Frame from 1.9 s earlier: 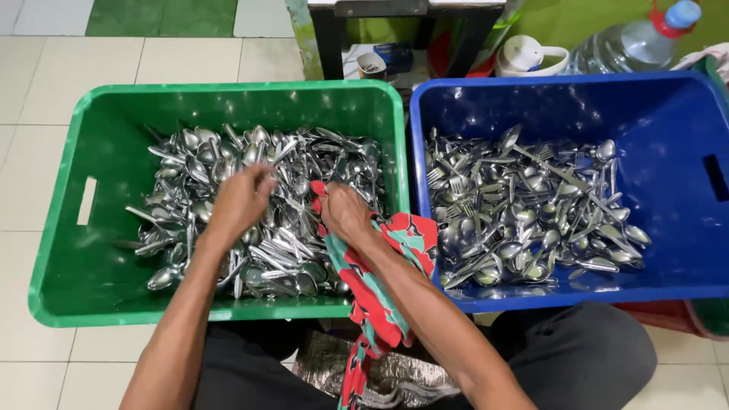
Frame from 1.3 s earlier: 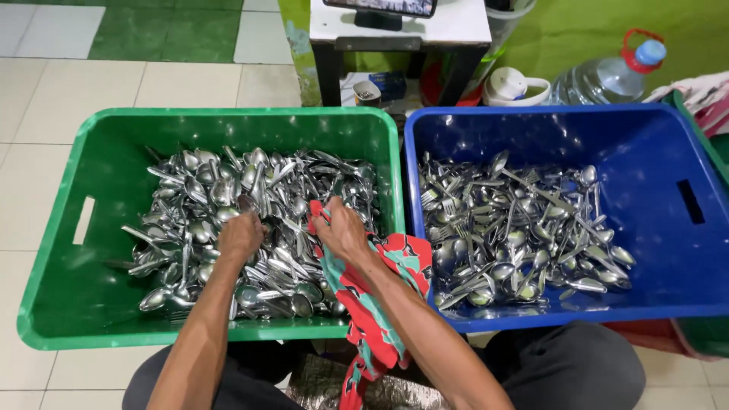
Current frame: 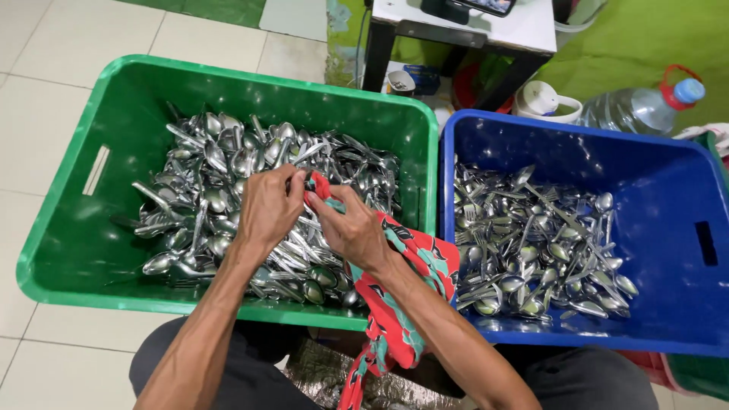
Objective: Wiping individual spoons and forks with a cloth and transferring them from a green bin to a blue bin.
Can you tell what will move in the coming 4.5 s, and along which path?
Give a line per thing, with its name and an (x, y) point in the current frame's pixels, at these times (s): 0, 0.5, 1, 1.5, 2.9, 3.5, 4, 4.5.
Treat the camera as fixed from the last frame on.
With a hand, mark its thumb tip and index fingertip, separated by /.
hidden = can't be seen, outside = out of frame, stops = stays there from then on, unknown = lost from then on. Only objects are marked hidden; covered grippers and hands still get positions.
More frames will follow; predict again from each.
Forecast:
red and teal patterned cloth: (399, 298) (396, 298) (378, 285) (384, 291) (390, 302) (395, 300) (392, 297) (396, 301)
first small bunch of steel spoons: (308, 186) (269, 178) (308, 185) (299, 181) (298, 162) (333, 198) (325, 191) (339, 199)
left hand: (296, 173)/(301, 188) (232, 148)/(243, 160) (298, 162)/(303, 177) (284, 158)/(281, 176) (290, 182)/(308, 195) (320, 213)/(329, 231) (308, 213)/(321, 218) (321, 215)/(329, 228)
right hand: (322, 212)/(309, 199) (331, 214)/(322, 210) (347, 198)/(341, 196) (336, 214)/(326, 221) (356, 196)/(349, 176) (342, 187)/(343, 190) (371, 178)/(366, 167) (358, 183)/(347, 178)

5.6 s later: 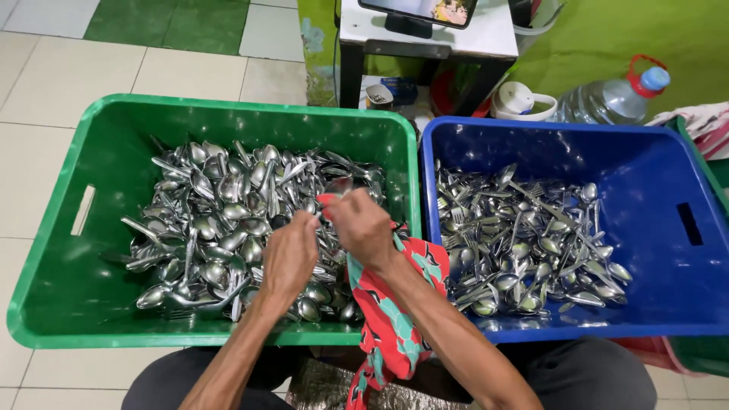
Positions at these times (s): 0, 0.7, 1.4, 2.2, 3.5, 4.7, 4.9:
first small bunch of steel spoons: (327, 198) (339, 210) (290, 216) (438, 188) hidden hidden hidden
second small bunch of steel spoons: hidden hidden hidden hidden (294, 217) (299, 178) (292, 184)
left hand: (309, 224)/(317, 233) (337, 231)/(345, 242) (269, 193)/(284, 191) (260, 164)/(273, 143) (286, 202)/(280, 204) (301, 207)/(305, 218) (305, 204)/(322, 203)
right hand: (336, 203)/(338, 203) (337, 204)/(335, 204) (304, 248)/(320, 251) (312, 255)/(325, 266) (328, 212)/(317, 220) (326, 218)/(323, 226) (319, 221)/(318, 232)

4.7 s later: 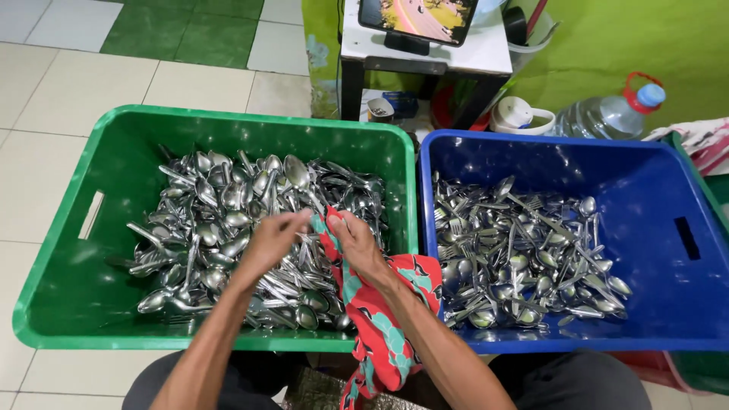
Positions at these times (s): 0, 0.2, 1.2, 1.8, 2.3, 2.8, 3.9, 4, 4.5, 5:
red and teal patterned cloth: (382, 310) (379, 311) (385, 314) (384, 315) (390, 318) (384, 318) (385, 314) (385, 311) (382, 325) (382, 326)
second small bunch of steel spoons: (305, 186) (298, 191) (324, 228) (317, 211) (325, 228) (338, 228) (329, 212) (343, 211) (319, 234) (294, 235)
left hand: (307, 214)/(309, 224) (310, 211)/(326, 211) (313, 236)/(325, 252) (304, 232)/(314, 239) (320, 241)/(326, 251) (320, 247)/(319, 256) (328, 240)/(333, 246) (340, 245)/(343, 250) (318, 215)/(336, 222) (270, 192)/(278, 212)
right hand: (330, 225)/(327, 233) (323, 228)/(322, 239) (334, 205)/(340, 209) (370, 190)/(365, 176) (337, 213)/(331, 211) (360, 200)/(354, 204) (353, 208)/(347, 206) (360, 194)/(355, 188) (315, 240)/(324, 258) (309, 253)/(328, 261)

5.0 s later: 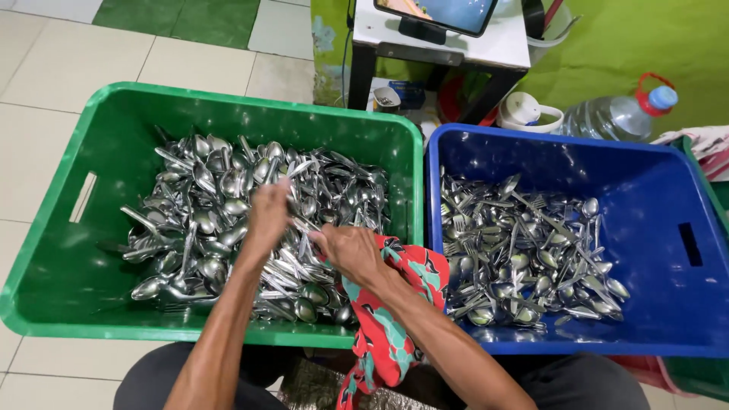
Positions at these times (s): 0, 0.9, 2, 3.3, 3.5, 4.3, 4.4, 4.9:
red and teal patterned cloth: (384, 313) (384, 307) (387, 311) (373, 316) (376, 314) (379, 295) (380, 297) (372, 300)
second small bunch of steel spoons: (298, 221) (337, 214) (342, 220) hidden hidden hidden hidden hidden
third small bunch of steel spoons: hidden hidden hidden hidden (235, 175) (293, 209) (307, 218) (309, 215)
left hand: (276, 177)/(283, 197) (317, 236)/(329, 231) (336, 211)/(316, 208) (253, 197)/(243, 192) (249, 181)/(243, 185) (286, 193)/(283, 195) (299, 199)/(298, 201) (304, 200)/(301, 202)
right hand: (314, 239)/(332, 248) (361, 186)/(356, 176) (334, 214)/(336, 231) (329, 253)/(330, 241) (333, 240)/(334, 232) (343, 209)/(352, 206) (343, 212)/(347, 209) (320, 227)/(321, 233)

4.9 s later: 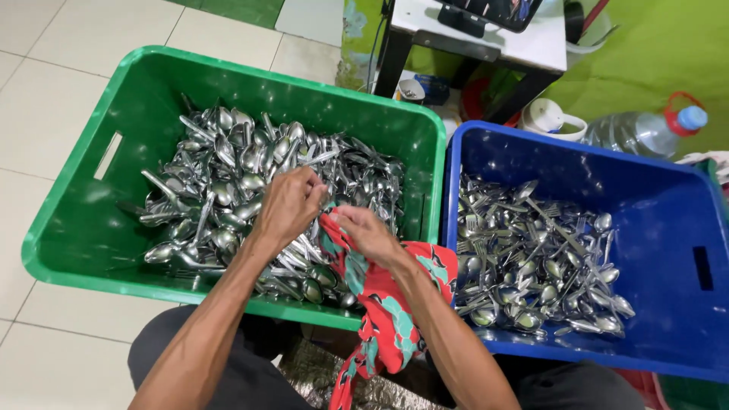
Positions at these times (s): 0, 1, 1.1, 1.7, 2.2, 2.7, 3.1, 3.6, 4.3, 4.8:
red and teal patterned cloth: (382, 298) (390, 306) (387, 305) (395, 301) (395, 302) (393, 306) (395, 304) (387, 298) (396, 313) (392, 312)
third small bunch of steel spoons: (327, 205) (319, 176) (304, 169) (342, 206) (345, 211) (339, 209) (341, 214) (361, 202) (315, 199) (305, 199)
left hand: (323, 189)/(319, 191) (332, 190)/(349, 199) (311, 186)/(336, 191) (329, 212)/(340, 229) (326, 219)/(342, 234) (330, 221)/(340, 230) (331, 227)/(335, 236) (347, 229)/(350, 224) (306, 195)/(321, 188) (285, 169)/(290, 177)
right hand: (336, 218)/(337, 224) (342, 217)/(341, 229) (337, 226)/(339, 237) (354, 193)/(356, 192) (357, 192)/(357, 194) (352, 200)/(344, 188) (351, 196)/(344, 193) (354, 195)/(353, 204) (327, 242)/(314, 215) (328, 224)/(343, 241)

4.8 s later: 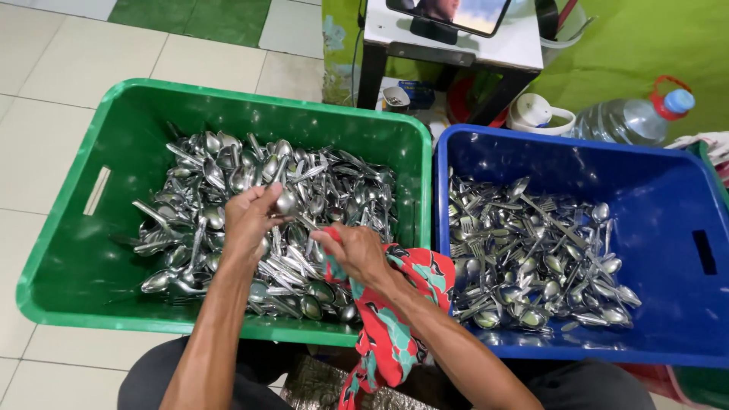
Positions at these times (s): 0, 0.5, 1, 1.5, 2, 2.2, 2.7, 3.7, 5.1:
third small bunch of steel spoons: (294, 212) (289, 213) (279, 188) (334, 218) (328, 218) (311, 222) (279, 196) hidden hidden
fourth small bunch of steel spoons: hidden hidden hidden hidden hidden hidden hidden (275, 173) (318, 232)
left hand: (272, 184)/(278, 191) (276, 189)/(276, 196) (285, 201)/(300, 211) (318, 241)/(327, 223) (319, 223)/(330, 215) (310, 208)/(327, 219) (274, 201)/(277, 202) (279, 194)/(270, 195) (302, 243)/(313, 265)
right hand: (319, 235)/(335, 250) (309, 251)/(311, 254) (330, 236)/(324, 232) (355, 199)/(357, 185) (344, 207)/(348, 196) (321, 232)/(314, 215) (305, 258)/(301, 256) (327, 237)/(334, 244) (336, 207)/(334, 200)

